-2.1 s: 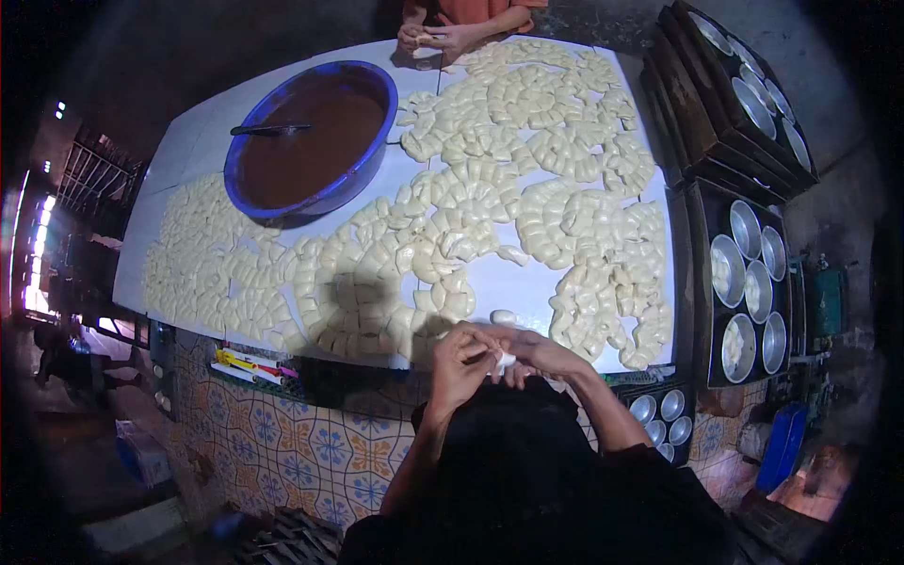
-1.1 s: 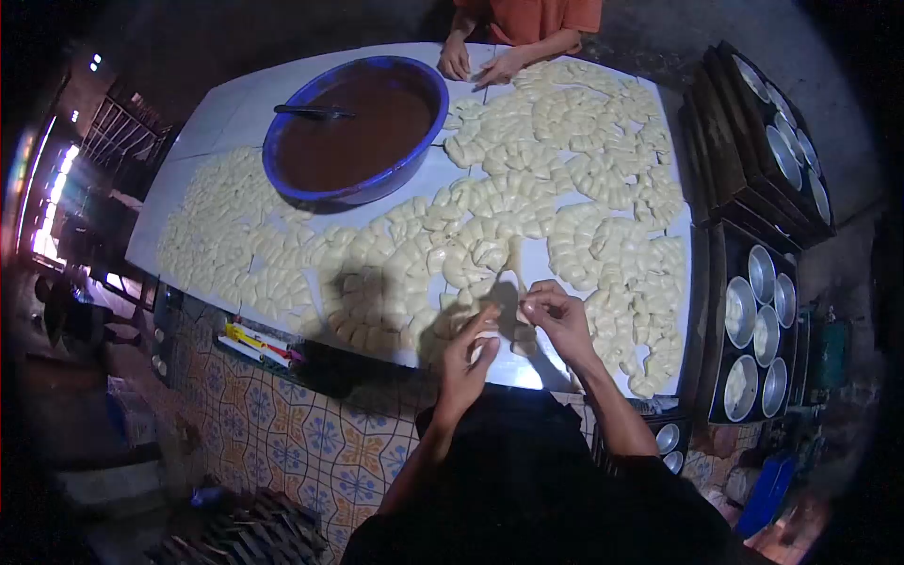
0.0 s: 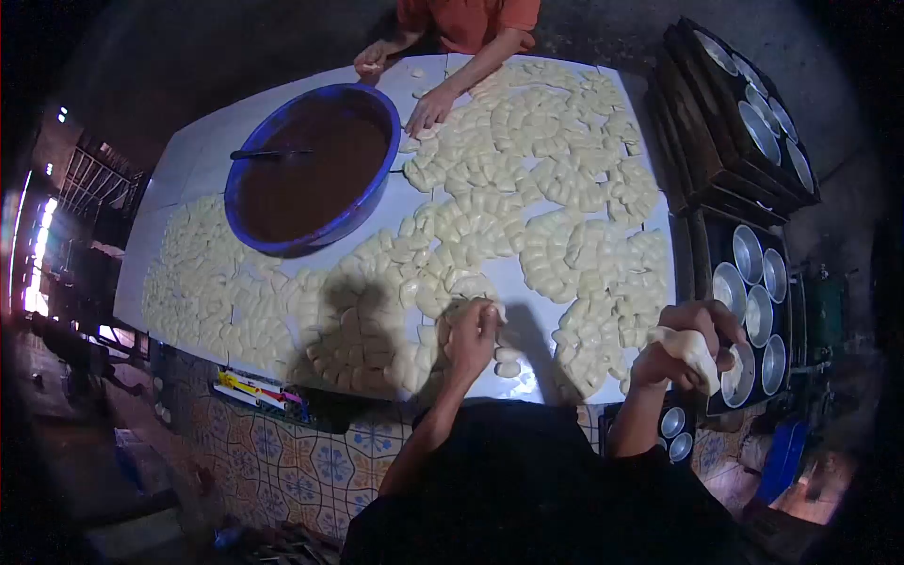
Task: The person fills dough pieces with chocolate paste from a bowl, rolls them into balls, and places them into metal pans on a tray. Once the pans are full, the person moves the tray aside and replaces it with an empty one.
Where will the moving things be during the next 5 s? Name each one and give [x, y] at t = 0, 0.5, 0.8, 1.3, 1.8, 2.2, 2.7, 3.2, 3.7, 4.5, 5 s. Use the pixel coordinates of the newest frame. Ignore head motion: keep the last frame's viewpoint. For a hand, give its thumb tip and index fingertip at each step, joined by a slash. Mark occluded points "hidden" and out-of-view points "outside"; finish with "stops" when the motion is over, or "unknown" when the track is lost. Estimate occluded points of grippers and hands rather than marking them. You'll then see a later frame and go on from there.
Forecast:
dough piece: [689, 353] [484, 315] [614, 281] [478, 314] [467, 322] [328, 160] [459, 274] [491, 335] [515, 399] [528, 367] [528, 367]
dough piece: [512, 288] [512, 288] [512, 288] [512, 288] [512, 288] [512, 288] [512, 288] [512, 288] [512, 288] [505, 287] [477, 348]
left hand: [490, 308]/[489, 304] [466, 306]/[475, 311] [337, 320]/[352, 313] [461, 321]/[466, 300] [440, 323]/[448, 303] [323, 149]/[331, 167] [385, 238]/[450, 251] [484, 337]/[489, 329] [511, 385]/[496, 350] [475, 380]/[475, 372] [472, 357]/[467, 340]
right hand: [733, 365]/[739, 342] [479, 308]/[479, 287] [614, 283]/[612, 261] [478, 319]/[474, 293] [444, 334]/[431, 306] [495, 273]/[486, 230] [468, 284]/[457, 271] [497, 332]/[495, 316] [515, 387]/[508, 360] [512, 308]/[504, 294] [473, 348]/[466, 328]

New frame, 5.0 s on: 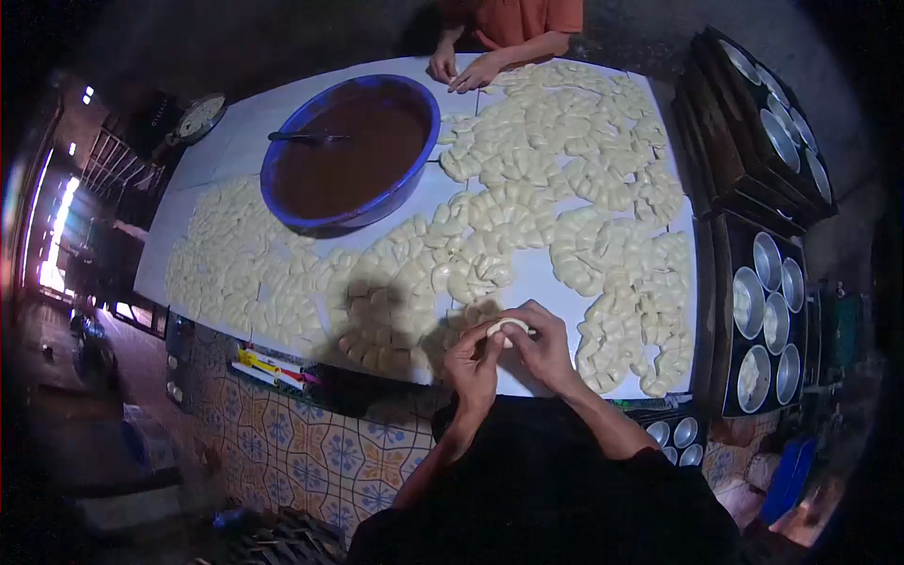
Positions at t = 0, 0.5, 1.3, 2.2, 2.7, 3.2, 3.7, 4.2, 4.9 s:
dough piece: [508, 328] [486, 201] [495, 271] [544, 373] [557, 331] stops
dough piece: hidden hidden hidden hidden hidden [592, 282] [526, 330] [512, 306] [399, 167]
left hand: [503, 336]/[499, 319] [399, 212]/[467, 191] [471, 258]/[481, 259] [545, 364]/[531, 328] [534, 350]/[520, 333] [515, 355]/[513, 336] [511, 323]/[511, 299] [487, 303]/[491, 282] [403, 144]/[401, 172]
right hand: [505, 326]/[500, 306] [526, 274]/[519, 225] [514, 276]/[506, 270] [542, 375]/[530, 350] [576, 327]/[570, 318] [601, 279]/[596, 276] [527, 335]/[524, 309] [493, 309]/[478, 289] [518, 260]/[518, 237]

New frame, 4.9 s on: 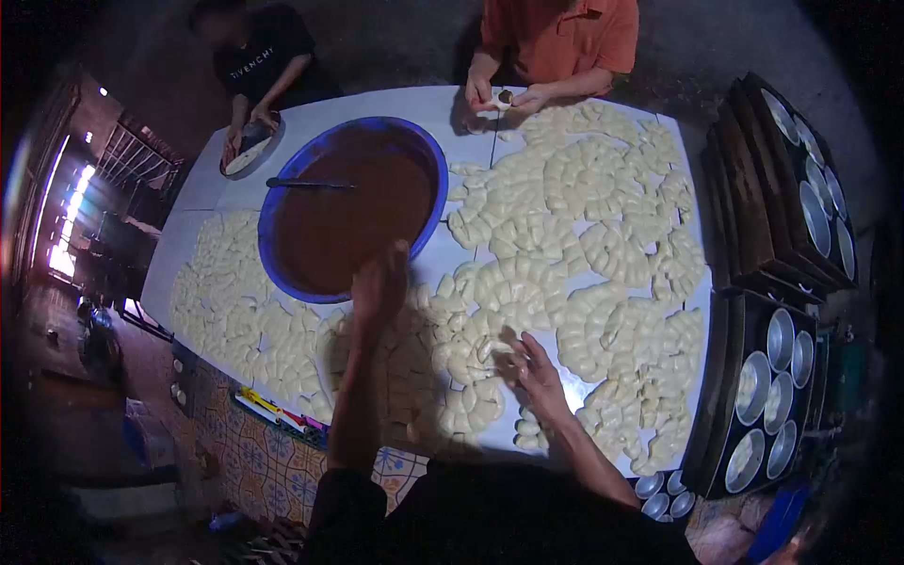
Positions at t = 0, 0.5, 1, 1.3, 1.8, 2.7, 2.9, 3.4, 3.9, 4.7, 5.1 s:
dough piece: [397, 258] [485, 402] [513, 456] [500, 479] hidden hidden hidden hidden hidden hidden hidden
bunch of filled dough balls: [530, 431] [530, 431] [530, 431] [530, 431] [527, 438] [788, 449] [784, 448] [779, 453] [779, 453] hidden hidden
dough piece: hidden hidden hidden hidden hidden hidden hidden [638, 403] [595, 401] [511, 434] [484, 308]
left hand: [400, 239]/[400, 257] [482, 407]/[490, 389] [509, 443]/[509, 443] [508, 479]/[487, 444] [507, 434]/[500, 415] [656, 450]/[656, 445] [672, 449]/[669, 450] [587, 450]/[589, 441] [506, 435]/[514, 426] [505, 434]/[509, 431] [392, 306]/[455, 291]
right hand: [518, 369]/[523, 333] [504, 418]/[496, 402] [515, 451]/[512, 434] [508, 480]/[487, 459] [527, 453]/[509, 426] [782, 447]/[792, 434] [778, 449]/[799, 433] [647, 417]/[647, 395] [597, 406]/[600, 393] [519, 437]/[510, 419] [529, 418]/[529, 343]

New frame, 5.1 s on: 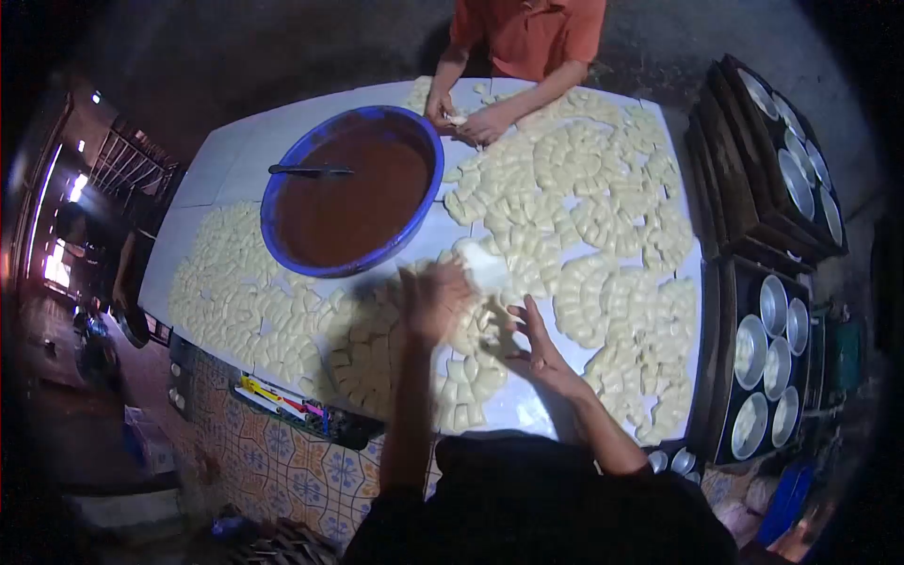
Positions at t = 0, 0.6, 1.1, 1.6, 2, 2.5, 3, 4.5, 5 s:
dough piece: [483, 267] [481, 308] [522, 373] [533, 423] [527, 394] stops
dough piece: hidden hidden hidden hidden [504, 341] [516, 377] [523, 392] [526, 388] [526, 418]
left hand: [396, 265]/[455, 254] [424, 264]/[477, 273] [520, 388]/[517, 369] [535, 416]/[529, 400] [448, 418]/[447, 411] [488, 416]/[474, 380] [501, 383]/[512, 363] [526, 397]/[526, 380] [522, 417]/[512, 401]
right hand: [534, 363]/[527, 299] [523, 329]/[505, 317] [536, 379]/[534, 362] [536, 420]/[526, 391] [525, 382]/[517, 349] [521, 396]/[531, 380] [499, 406]/[490, 373] [536, 396]/[535, 377] [533, 406]/[539, 378]

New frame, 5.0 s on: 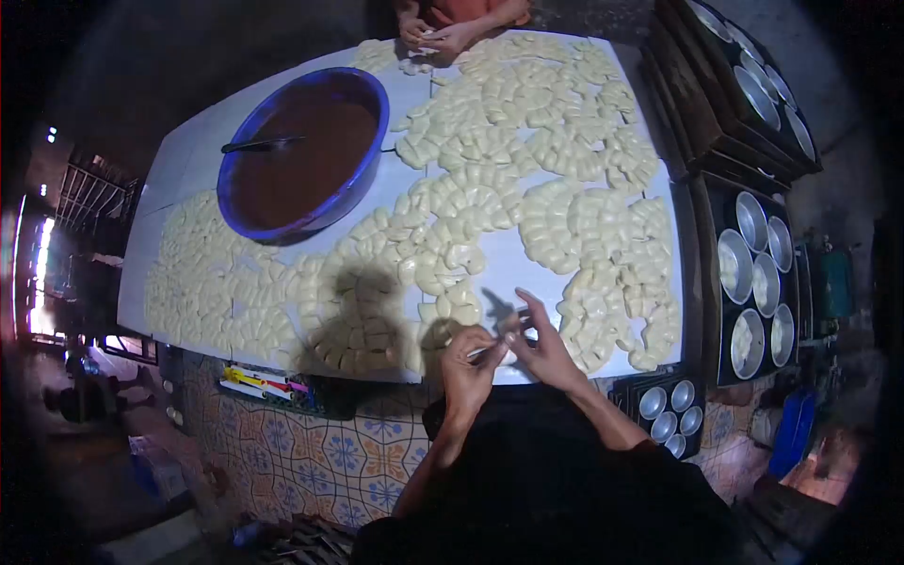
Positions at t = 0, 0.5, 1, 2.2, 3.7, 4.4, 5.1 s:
dough piece: [507, 349] [500, 316] hidden [504, 312] stops
dough piece: hidden hidden [499, 315] [343, 176] [509, 315] [508, 341] [499, 298]
left hand: [502, 348]/[489, 332] [421, 351]/[415, 341] [461, 344]/[441, 302] [334, 129]/[351, 166] [505, 324]/[506, 306] [508, 340]/[504, 316] [460, 291]/[449, 255]
right hand: [511, 332]/[512, 301] [512, 317]/[497, 307] [511, 327]/[513, 316] [513, 248]/[494, 219] [517, 324]/[505, 301] [509, 328]/[492, 310] [480, 271]/[477, 258]

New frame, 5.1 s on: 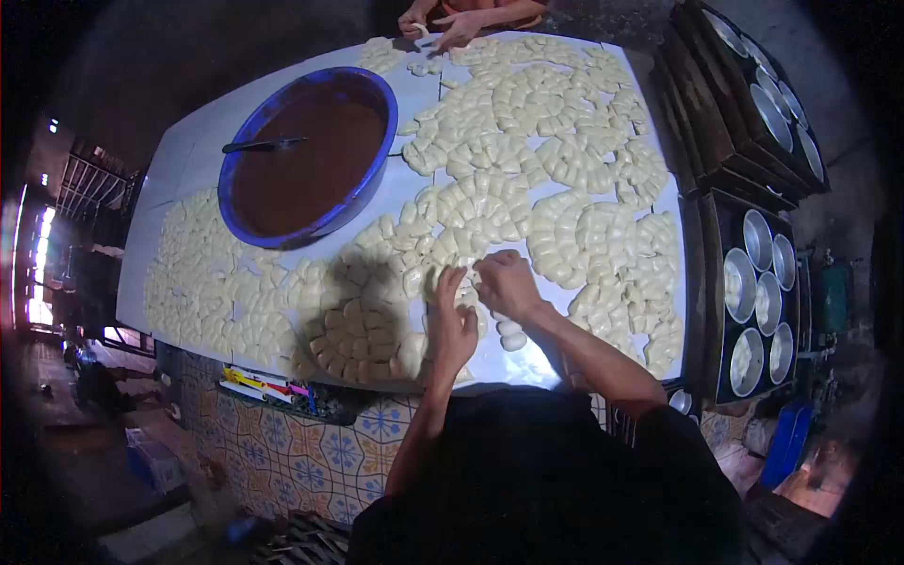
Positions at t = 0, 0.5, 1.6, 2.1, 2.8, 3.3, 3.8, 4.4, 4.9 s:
dough piece: [473, 275] [528, 302] [347, 171] [471, 291] [520, 371] [531, 324] hidden hidden hidden
dough piece: hidden hidden hidden hidden hidden hidden hidden [491, 353] [492, 281]
left hand: [467, 308]/[457, 271] [521, 314]/[515, 292] [336, 144]/[339, 172] [472, 304]/[468, 285] [519, 368]/[515, 360] [445, 354]/[446, 348] [429, 372]/[427, 365] [473, 359]/[472, 339] [369, 297]/[475, 267]
right hand: [487, 286]/[484, 272] [521, 310]/[530, 281] [481, 275]/[481, 238] [485, 320]/[478, 304] [529, 358]/[533, 335] [547, 332]/[546, 316] [511, 328]/[508, 310] [486, 365]/[480, 349] [478, 330]/[478, 256]

